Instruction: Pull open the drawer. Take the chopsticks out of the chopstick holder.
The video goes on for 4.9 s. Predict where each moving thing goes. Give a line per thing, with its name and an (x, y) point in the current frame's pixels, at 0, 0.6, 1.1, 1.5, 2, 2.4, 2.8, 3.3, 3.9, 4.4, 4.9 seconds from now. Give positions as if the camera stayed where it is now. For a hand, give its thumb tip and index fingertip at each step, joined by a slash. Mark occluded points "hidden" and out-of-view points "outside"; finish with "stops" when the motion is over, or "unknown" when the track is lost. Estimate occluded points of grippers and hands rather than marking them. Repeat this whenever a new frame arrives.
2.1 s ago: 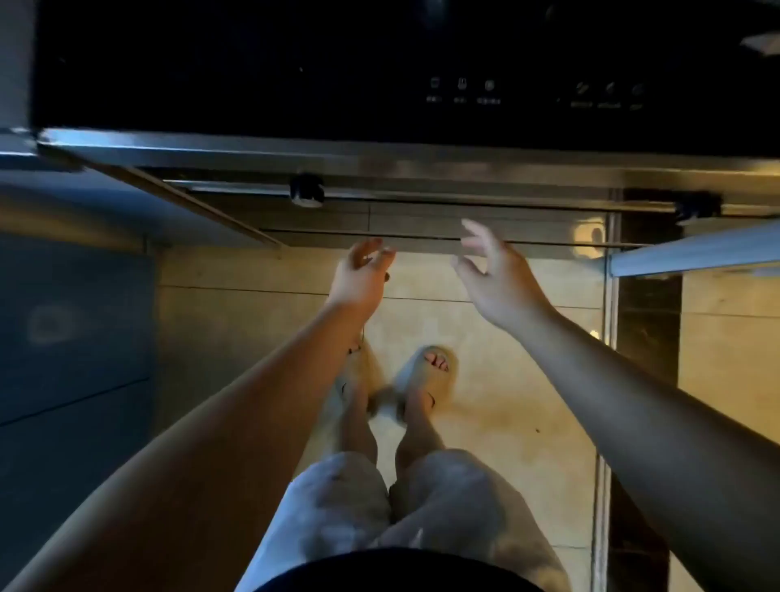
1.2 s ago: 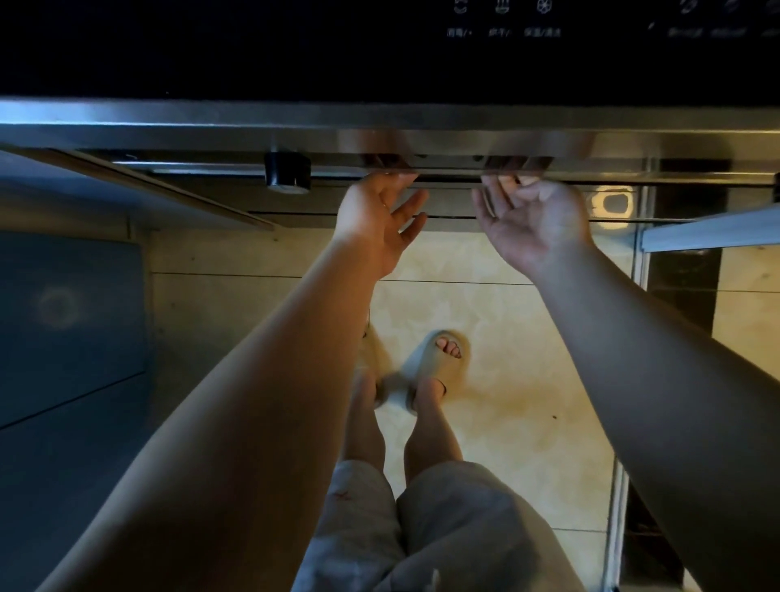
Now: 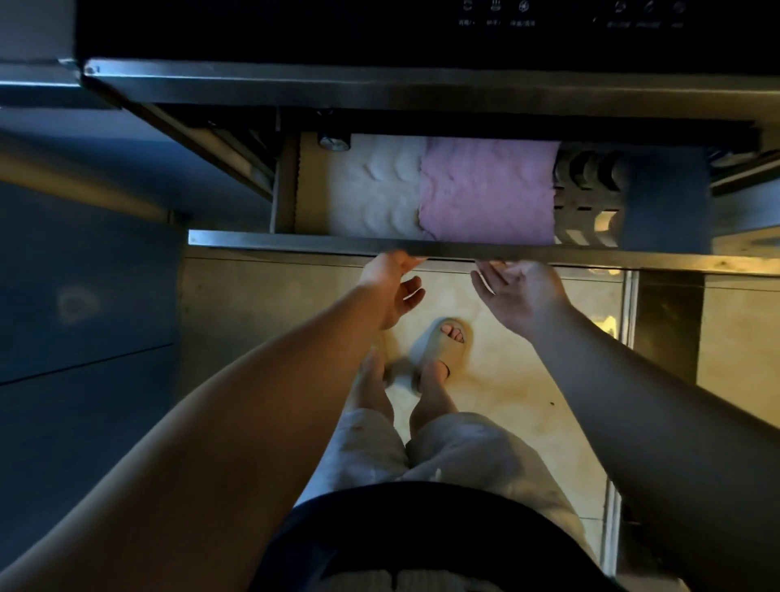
steel drawer with cloth liners: (494, 201) (487, 260) stops
left hand: (410, 264)/(421, 261) (407, 339)/(419, 335) (372, 369)/(369, 358) (194, 454)/(170, 416) outside outside outside outside outside outside outside
right hand: (494, 277)/(492, 257) (496, 350)/(484, 332) (464, 359)/(456, 358) (238, 461)/(204, 398) outside outside outside outside outside outside outside

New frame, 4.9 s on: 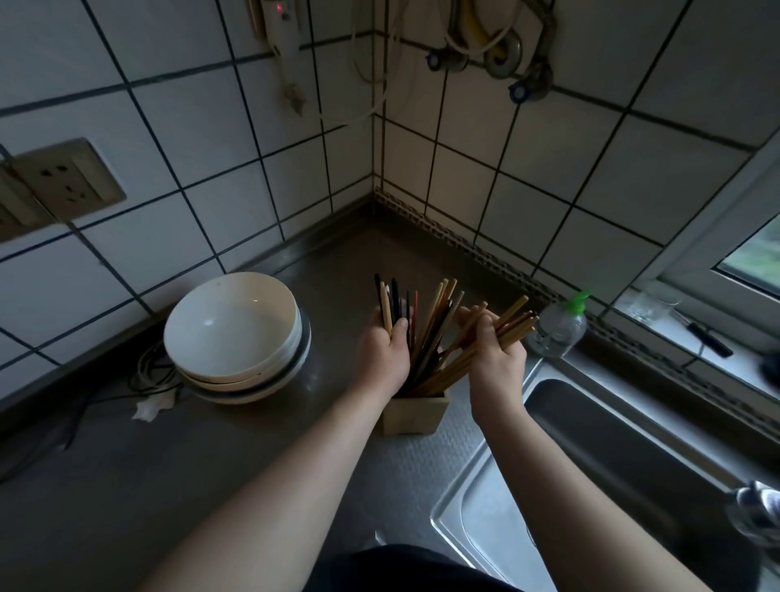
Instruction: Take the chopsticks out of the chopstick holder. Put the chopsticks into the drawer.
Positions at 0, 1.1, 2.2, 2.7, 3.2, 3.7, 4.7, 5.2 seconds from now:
small bunch of black and wooden chopsticks: (390, 327) (375, 321) outside hidden hidden hidden hidden hidden
large bunch of wooden and red chopsticks: (481, 348) (696, 338) hidden hidden hidden hidden hidden hidden
left hand: (401, 318)/(403, 332) (394, 296)/(403, 266) outside unknown
right hand: (485, 317)/(469, 310) (736, 287)/(707, 263) unknown

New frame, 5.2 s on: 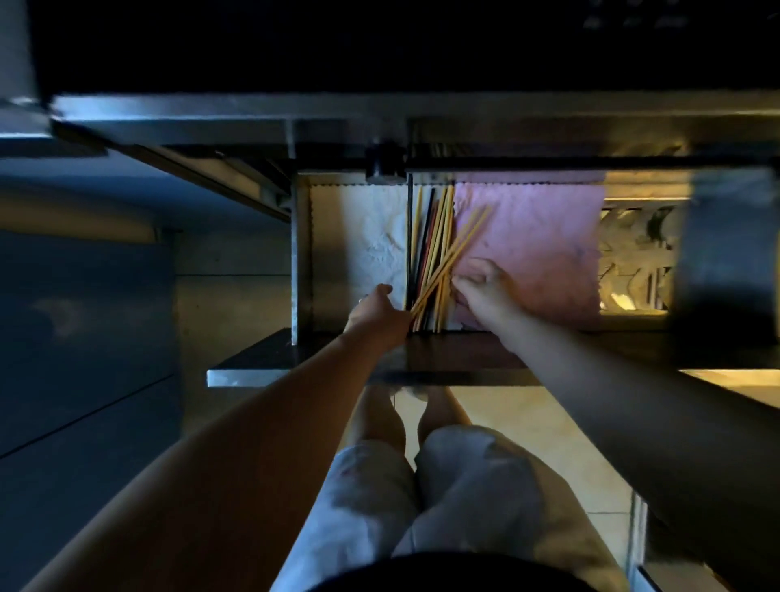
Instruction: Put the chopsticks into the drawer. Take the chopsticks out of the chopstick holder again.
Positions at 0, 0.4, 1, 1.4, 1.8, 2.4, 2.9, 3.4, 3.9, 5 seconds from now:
left hand: (413, 312)/(387, 283) (388, 326)/(358, 291) outside outside outside outside outside outside outside unknown
right hand: (452, 275)/(463, 262) (468, 309)/(476, 262) outside/(145, 521) outside outside outside outside outside outside unknown

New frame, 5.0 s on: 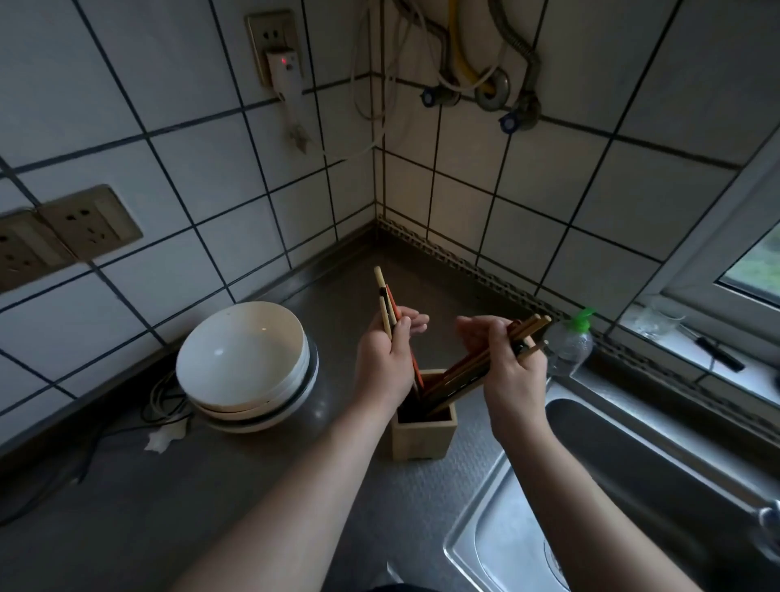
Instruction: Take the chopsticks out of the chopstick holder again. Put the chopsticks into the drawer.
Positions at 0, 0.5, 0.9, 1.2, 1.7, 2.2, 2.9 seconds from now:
small bunch of orange, black and wooden chopsticks: (399, 332) (366, 351) (356, 550) outside outside hidden hidden
bunch of dark green and wooden chopsticks: (481, 366) (556, 398) outside outside hidden hidden hidden
left hand: (403, 317)/(417, 315) (378, 327)/(400, 321) (379, 503)/(416, 511) outside outside unknown
right hand: (496, 322)/(470, 322) (591, 346)/(548, 333) outside outside unknown

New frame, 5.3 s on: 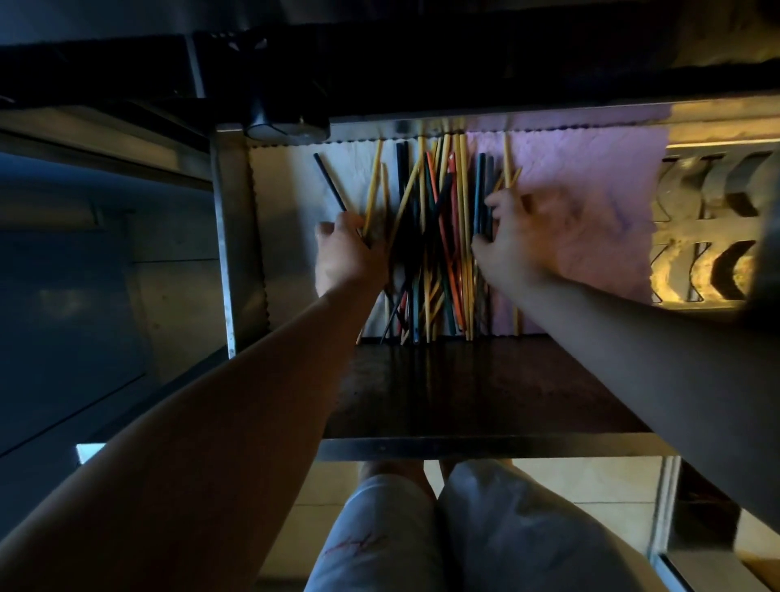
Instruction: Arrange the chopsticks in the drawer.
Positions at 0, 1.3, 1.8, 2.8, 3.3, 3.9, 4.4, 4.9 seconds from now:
bunch of light wooden chopsticks: hidden (384, 184) (385, 224) (412, 217) (415, 226) (410, 231) (385, 233) (358, 239)
bunch of light wooden chopsticks: hidden hidden (471, 224) (522, 201) (519, 227) (512, 226) (459, 240) (438, 255)
left hand: (385, 211)/(366, 222) (392, 193)/(387, 189) (388, 237)/(384, 239) (426, 234)/(413, 233) (428, 240)/(418, 248) (409, 234)/(409, 241) (393, 232)/(398, 238) (368, 236)/(374, 246)
right hand: (479, 233)/(490, 198) (469, 211)/(480, 194) (458, 217)/(468, 222) (493, 194)/(491, 200) (496, 220)/(498, 230) (494, 225)/(496, 239) (452, 272)/(466, 267) (447, 272)/(464, 266)

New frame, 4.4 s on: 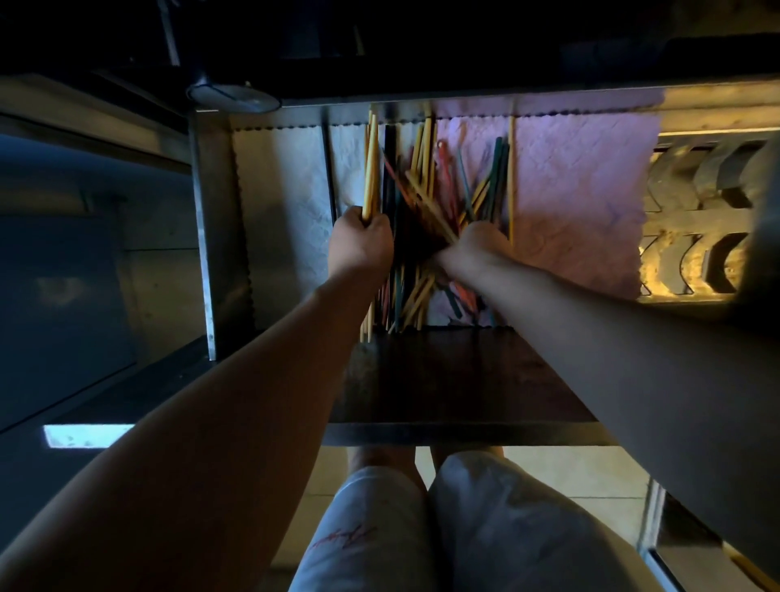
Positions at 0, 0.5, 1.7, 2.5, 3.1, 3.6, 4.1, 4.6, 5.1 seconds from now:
bunch of light wooden chopsticks: (369, 220) (341, 225) (401, 218) (397, 219) (412, 223) (379, 230) (348, 222) (331, 226) (379, 225)
bunch of light wooden chopsticks: (445, 228) (424, 243) (503, 221) (514, 235) (502, 240) (471, 233) (448, 232) (458, 233) (481, 238)
left hand: (376, 218)/(383, 225) (351, 222)/(357, 233) (408, 240)/(401, 252) (407, 236)/(395, 238) (419, 241)/(403, 246) (392, 231)/(397, 244) (357, 240)/(355, 248) (333, 244)/(328, 242) (385, 244)/(393, 240)
right hand: (437, 260)/(451, 256) (432, 261)/(451, 255) (469, 207)/(461, 234) (479, 231)/(479, 245) (471, 229)/(466, 249) (433, 242)/(443, 247) (419, 230)/(447, 231) (429, 237)/(443, 248) (448, 218)/(451, 247)

